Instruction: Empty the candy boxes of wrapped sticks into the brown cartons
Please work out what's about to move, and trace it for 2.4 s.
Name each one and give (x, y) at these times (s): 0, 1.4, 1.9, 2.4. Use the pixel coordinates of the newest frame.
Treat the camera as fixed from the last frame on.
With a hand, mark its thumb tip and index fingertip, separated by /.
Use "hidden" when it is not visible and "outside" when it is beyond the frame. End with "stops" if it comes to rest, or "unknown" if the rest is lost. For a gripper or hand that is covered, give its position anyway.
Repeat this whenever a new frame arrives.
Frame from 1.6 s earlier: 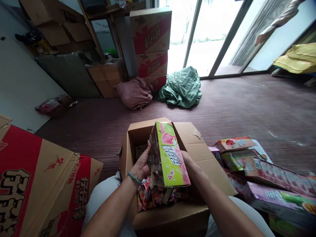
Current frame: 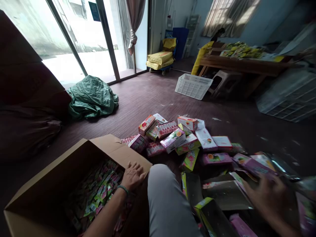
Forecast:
purple passion fruit candy box: (139, 143) (145, 138) (77, 174) (73, 210)

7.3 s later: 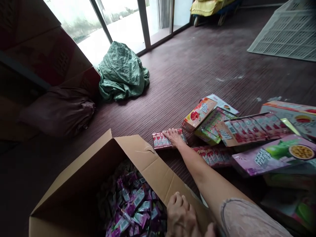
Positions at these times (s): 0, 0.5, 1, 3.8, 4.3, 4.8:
orange and red candy box: (168, 139) (165, 167) hidden outside outside outside
left hand: (209, 230)/(191, 205) (212, 222)/(198, 204) unknown

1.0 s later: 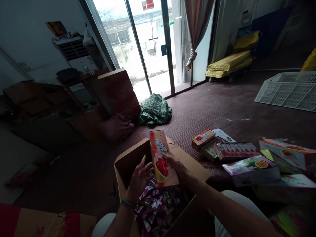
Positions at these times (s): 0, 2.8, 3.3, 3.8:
orange and red candy box: (163, 159) (146, 171) stops
right hand: (164, 154)/(159, 152) (153, 162)/(156, 166) (156, 167)/(158, 172) (157, 167)/(160, 169)

